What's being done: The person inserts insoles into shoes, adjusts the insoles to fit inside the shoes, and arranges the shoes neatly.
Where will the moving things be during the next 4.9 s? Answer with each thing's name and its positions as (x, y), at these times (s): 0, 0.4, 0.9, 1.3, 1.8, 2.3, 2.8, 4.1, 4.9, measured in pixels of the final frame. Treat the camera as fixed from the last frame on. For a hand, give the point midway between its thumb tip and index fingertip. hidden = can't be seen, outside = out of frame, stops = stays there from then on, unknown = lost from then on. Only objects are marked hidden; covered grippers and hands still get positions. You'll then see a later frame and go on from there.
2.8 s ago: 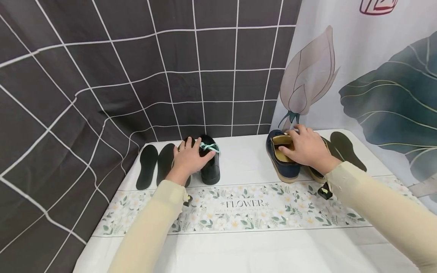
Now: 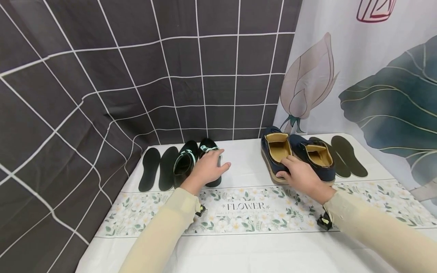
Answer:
navy loafer with tan lining: (277, 154) (272, 152) (263, 152) (255, 154) (249, 158) (248, 165) (247, 169) stops
left hand: (229, 156) (232, 155) (238, 155) (240, 152) (242, 156) (241, 161) (241, 164) stops
right hand: (283, 172) (278, 171) (270, 176) (263, 181) (256, 187) (252, 189) stops

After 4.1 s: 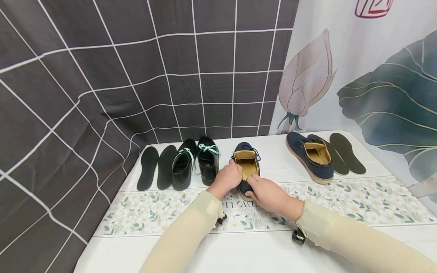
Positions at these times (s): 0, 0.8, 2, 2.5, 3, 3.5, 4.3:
right hand: (250, 191) (249, 189) (282, 158) (300, 144) (320, 139) (337, 142) (359, 159)

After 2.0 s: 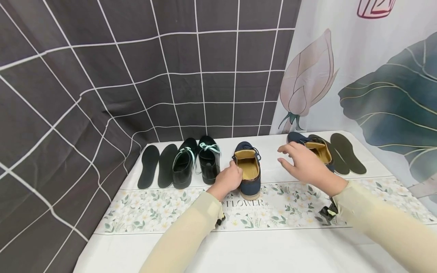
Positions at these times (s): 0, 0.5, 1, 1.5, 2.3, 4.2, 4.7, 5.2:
right hand: (283, 157) (301, 143) (321, 139) (338, 141) (360, 159) unknown

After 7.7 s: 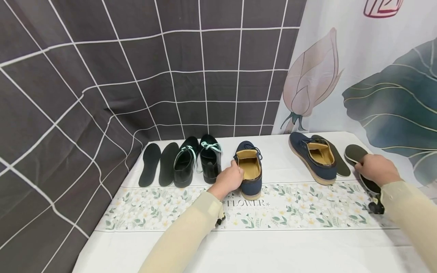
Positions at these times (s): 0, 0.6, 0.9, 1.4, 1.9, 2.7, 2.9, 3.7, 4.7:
dark olive insole: (362, 166) (365, 159) (355, 157) (328, 160) (307, 168) (281, 183) (276, 185) (265, 180) (252, 174)
right hand: (368, 171) (366, 161) (354, 158) (327, 158) (303, 167) (276, 183) (272, 185) (265, 181) (254, 172)

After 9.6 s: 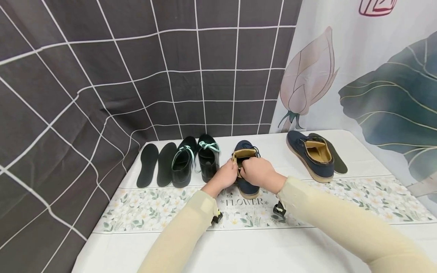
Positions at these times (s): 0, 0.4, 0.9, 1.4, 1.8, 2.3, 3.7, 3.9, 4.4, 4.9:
navy loafer with tan lining: (246, 168) (246, 168) (246, 168) (246, 168) (246, 168) (246, 168) (247, 168) (247, 167) (251, 164) (260, 158)
dark olive insole: (245, 167) (245, 167) (246, 167) (246, 166) (246, 166) (246, 166) (246, 166) (247, 166) (252, 163) (261, 158)
left hand: (238, 160) (238, 159) (238, 159) (239, 161) (238, 161) (239, 162) (239, 159) (239, 160) (242, 162) (247, 158)
right hand: (249, 172) (247, 176) (248, 176) (248, 183) (248, 186) (248, 187) (249, 187) (250, 189) (259, 189) (268, 184)

